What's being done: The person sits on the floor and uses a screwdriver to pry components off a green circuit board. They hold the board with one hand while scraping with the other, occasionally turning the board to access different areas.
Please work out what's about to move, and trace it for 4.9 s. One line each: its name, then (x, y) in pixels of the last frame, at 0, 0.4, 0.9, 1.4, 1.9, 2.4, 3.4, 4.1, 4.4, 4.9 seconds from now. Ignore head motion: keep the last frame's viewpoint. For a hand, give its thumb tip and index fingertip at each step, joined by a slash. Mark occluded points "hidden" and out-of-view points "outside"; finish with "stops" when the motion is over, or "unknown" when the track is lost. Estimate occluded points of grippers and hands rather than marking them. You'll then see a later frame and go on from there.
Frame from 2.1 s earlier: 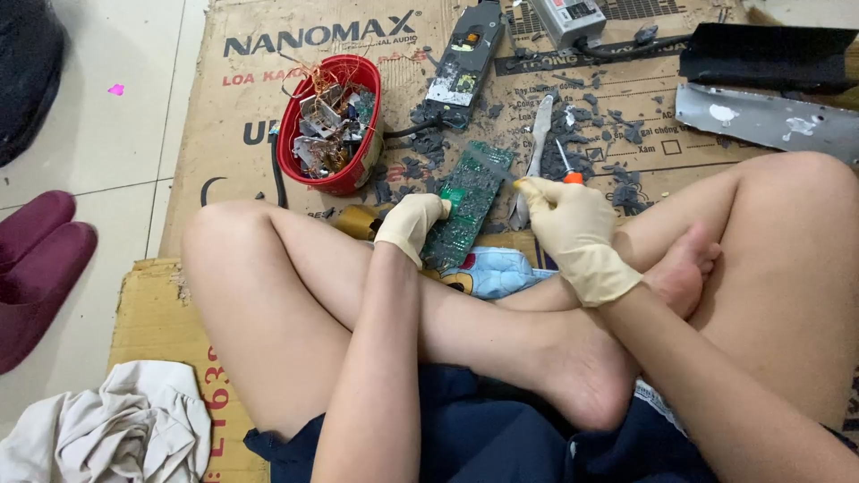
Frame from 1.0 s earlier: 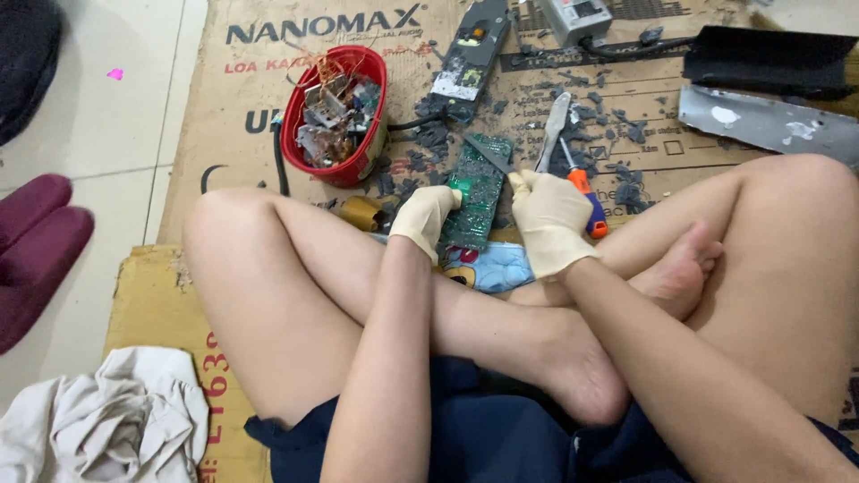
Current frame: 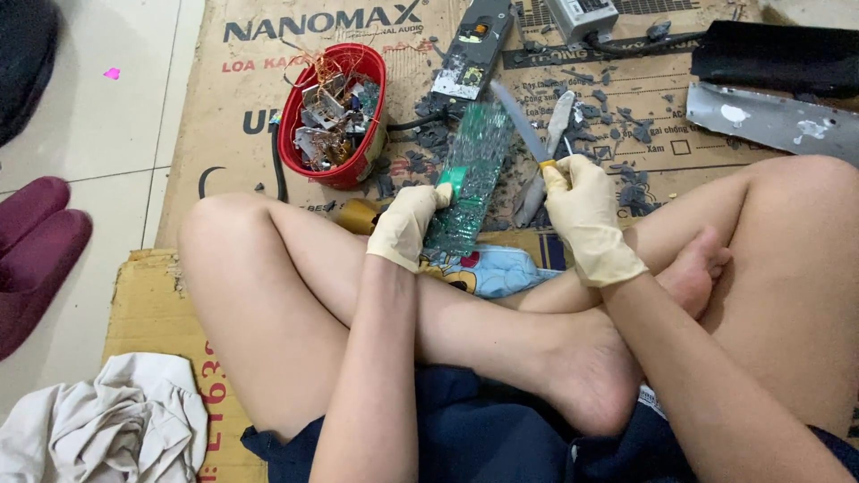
green circuit board: (471, 177) (461, 177) (465, 193) (467, 191) (465, 184) (470, 188) (495, 168) (476, 200) stops
orange and blue screwdriver: (569, 149) (569, 149) (569, 149) (569, 149) (569, 149) (556, 189) (550, 190) (527, 202) (514, 204) (491, 209)
yellow-handled knife: (548, 165) (537, 204) (522, 218) (543, 193) (615, 178) stops
left hand: (463, 205)/(444, 207) (467, 195)/(454, 196) (463, 232)/(449, 224) (466, 227)/(460, 221) (475, 204)/(429, 206) (412, 235)/(445, 193) (453, 150)/(481, 186) (483, 202)/(449, 209) (486, 201)/(452, 203) (464, 202)/(460, 208)
right hand: (551, 170)/(548, 175) (537, 208)/(535, 180) (517, 221)/(521, 221) (548, 211)/(548, 191) (562, 179)/(564, 175) (551, 200)/(548, 207) (466, 221)/(504, 220) (506, 215)/(504, 204) (497, 228)/(505, 193) (484, 228)/(488, 203)

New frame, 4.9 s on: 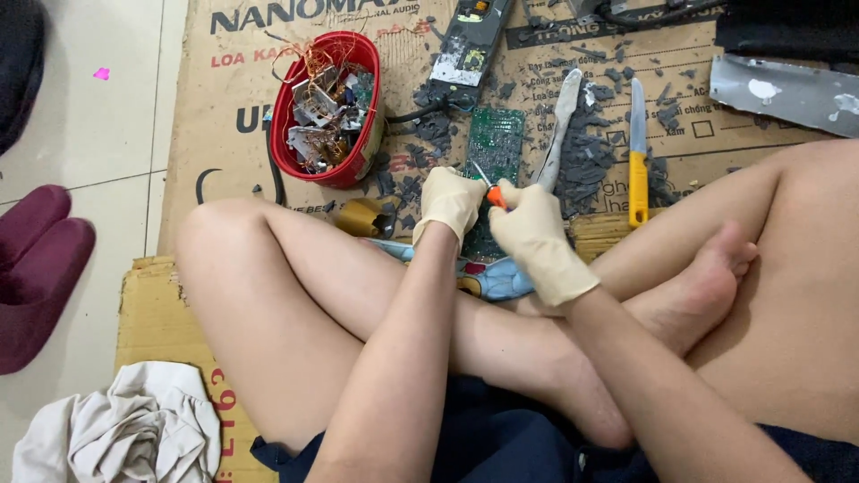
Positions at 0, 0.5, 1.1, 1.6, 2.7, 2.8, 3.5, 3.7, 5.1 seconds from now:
green circuit board: (493, 178) (492, 180) (497, 182) (496, 194) (496, 178) (495, 177) (502, 182) (504, 182) (485, 197)
orange and blue screwdriver: (495, 196) (515, 173) (529, 182) (539, 184) (524, 187) (520, 185) (566, 154) (568, 177) (523, 201)
left hand: (475, 181)/(471, 187) (468, 173)/(475, 187) (470, 176)/(480, 186) (477, 193)/(470, 196) (504, 185)/(469, 175) (503, 185)/(470, 173) (519, 174)/(491, 171) (529, 178)/(491, 177) (470, 199)/(465, 197)
right hand: (496, 208)/(501, 181) (514, 193)/(524, 167) (523, 194)/(531, 184) (532, 194)/(531, 185) (525, 194)/(535, 187) (524, 193)/(534, 185) (563, 165)/(566, 138) (560, 181)/(568, 164) (523, 212)/(522, 187)

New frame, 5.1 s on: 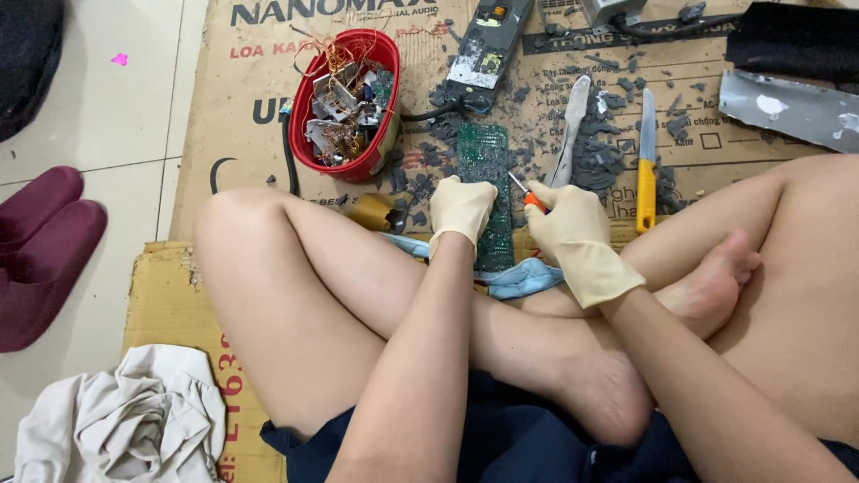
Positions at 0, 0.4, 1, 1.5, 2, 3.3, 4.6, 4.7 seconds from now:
orange and blue screwdriver: (533, 201) (531, 197) (522, 195) (526, 201) (524, 199) (518, 200) (506, 182) (512, 180)
left hand: (480, 197)/(474, 195) (487, 192)/(461, 183) (473, 175)/(459, 187) (478, 198)/(474, 199) (476, 201)/(471, 203) (475, 203)/(472, 204) (472, 186)/(457, 198) (479, 196)/(463, 201)
right hand: (531, 212)/(531, 188) (530, 208)/(531, 184) (524, 204)/(528, 188) (526, 210)/(530, 189) (523, 208)/(525, 189) (516, 209)/(522, 191) (506, 191)/(508, 182) (505, 186)/(509, 177)

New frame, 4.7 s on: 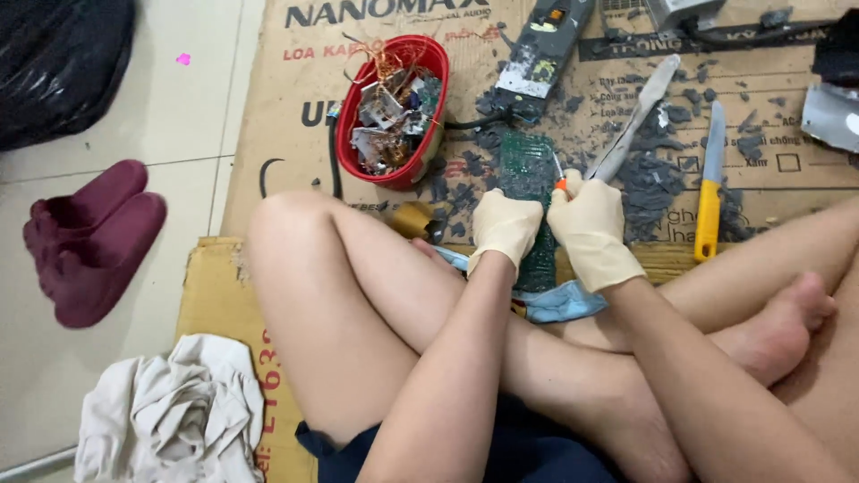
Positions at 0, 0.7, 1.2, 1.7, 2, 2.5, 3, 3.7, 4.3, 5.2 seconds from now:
green circuit board: (533, 205) (540, 169) (572, 175) (576, 178) (567, 176) (558, 187) (561, 184) (559, 172) (553, 179) (555, 184)
orange and blue screwdriver: (562, 185) (655, 151) (637, 122) (648, 125) (647, 114) (629, 133) (631, 130) (632, 122) (622, 129) (624, 133)
left hand: (529, 201)/(510, 205) (543, 168)/(538, 165) (589, 185)/(570, 168) (601, 182)/(567, 161) (590, 182)/(560, 157) (577, 193)/(556, 167) (570, 195)/(560, 168) (571, 179)/(542, 144) (563, 186)/(532, 145) (562, 188)/(536, 146)
right hand: (555, 191)/(559, 182) (628, 163)/(627, 164) (607, 124)/(615, 142) (627, 119)/(626, 133) (620, 120)/(620, 136) (609, 150)/(606, 159) (615, 153)/(609, 162) (614, 135)/(604, 151) (605, 145)/(595, 159) (618, 145)/(614, 153)

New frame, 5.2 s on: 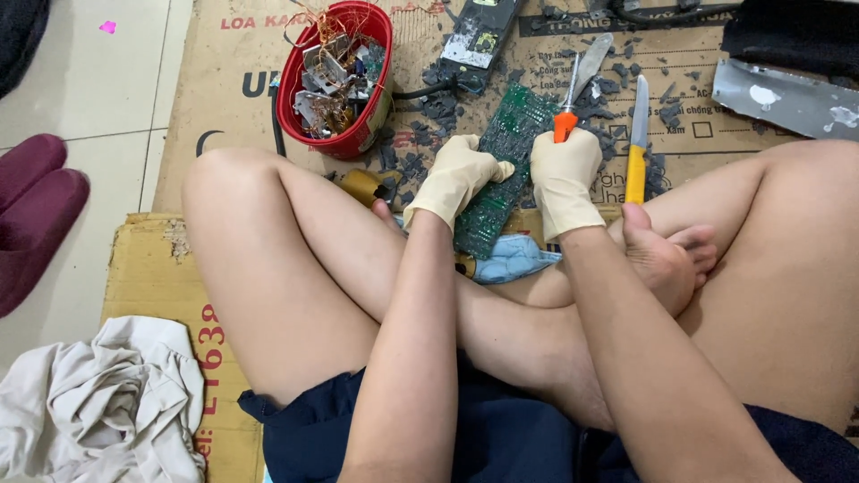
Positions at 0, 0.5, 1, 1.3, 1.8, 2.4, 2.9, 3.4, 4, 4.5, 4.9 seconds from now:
green circuit board: (503, 172) (505, 161) (505, 161) (505, 160) (506, 161) (508, 161) (507, 168) (512, 161) (507, 157) (511, 152) (511, 161)
orange and blue screwdriver: (565, 123) (576, 122) (575, 115) (572, 116) (569, 116) (573, 116) (569, 118) (575, 120) (575, 115) (578, 103) (568, 112)
left hand: (509, 175)/(485, 136) (514, 161)/(481, 132) (502, 160)/(497, 152) (513, 163)/(481, 129) (502, 162)/(498, 153) (510, 166)/(497, 148) (516, 172)/(487, 139) (521, 168)/(497, 137) (504, 158)/(501, 150) (527, 153)/(498, 132) (518, 167)/(498, 140)
right hand: (560, 135)/(557, 143) (550, 123)/(556, 138) (552, 120)/(550, 129) (549, 127)/(549, 135) (553, 126)/(547, 135) (552, 125)/(550, 134) (555, 132)/(558, 139) (560, 132)/(559, 137) (550, 113)/(552, 129) (547, 108)/(556, 121) (554, 130)/(548, 139)

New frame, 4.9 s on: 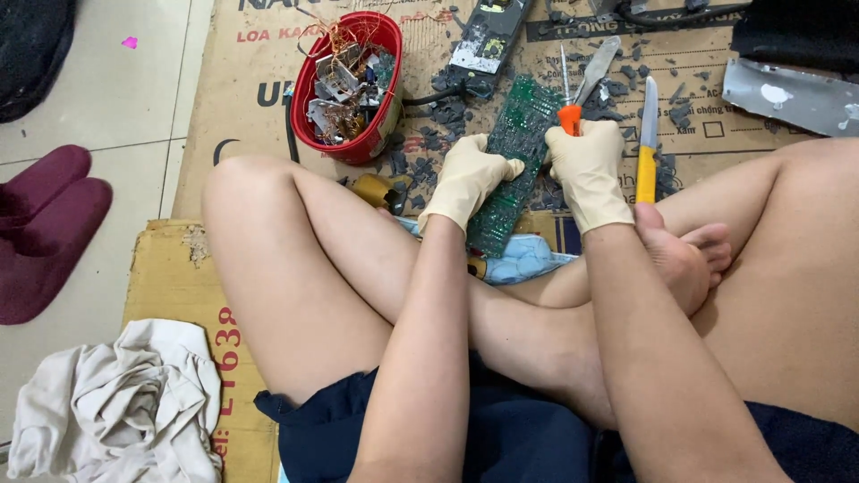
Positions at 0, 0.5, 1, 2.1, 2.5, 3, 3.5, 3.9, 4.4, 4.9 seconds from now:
green circuit board: (514, 166) (520, 166) (528, 154) (494, 174) (497, 179) (498, 177) (493, 175) (495, 176) (498, 180) (496, 172)
orange and blue screwdriver: (570, 118) (569, 123) (580, 121) (551, 151) (535, 194) (533, 177) (528, 178) (537, 168) (533, 180) (531, 170)
left hand: (522, 173)/(502, 147) (531, 172)/(512, 144) (534, 162)/(515, 138) (503, 183)/(473, 158) (502, 185)/(472, 163) (503, 176)/(471, 159) (500, 174)/(471, 158) (498, 172)/(468, 163) (502, 182)/(473, 163) (499, 162)/(476, 160)
right hand: (556, 135)/(551, 145) (567, 141)/(562, 144) (573, 132)/(568, 140) (548, 158)/(554, 145) (525, 200)/(532, 183) (531, 180)/(536, 170) (524, 185)/(529, 171) (534, 176)/(537, 165) (528, 185)/(531, 174) (527, 178)/(529, 168)

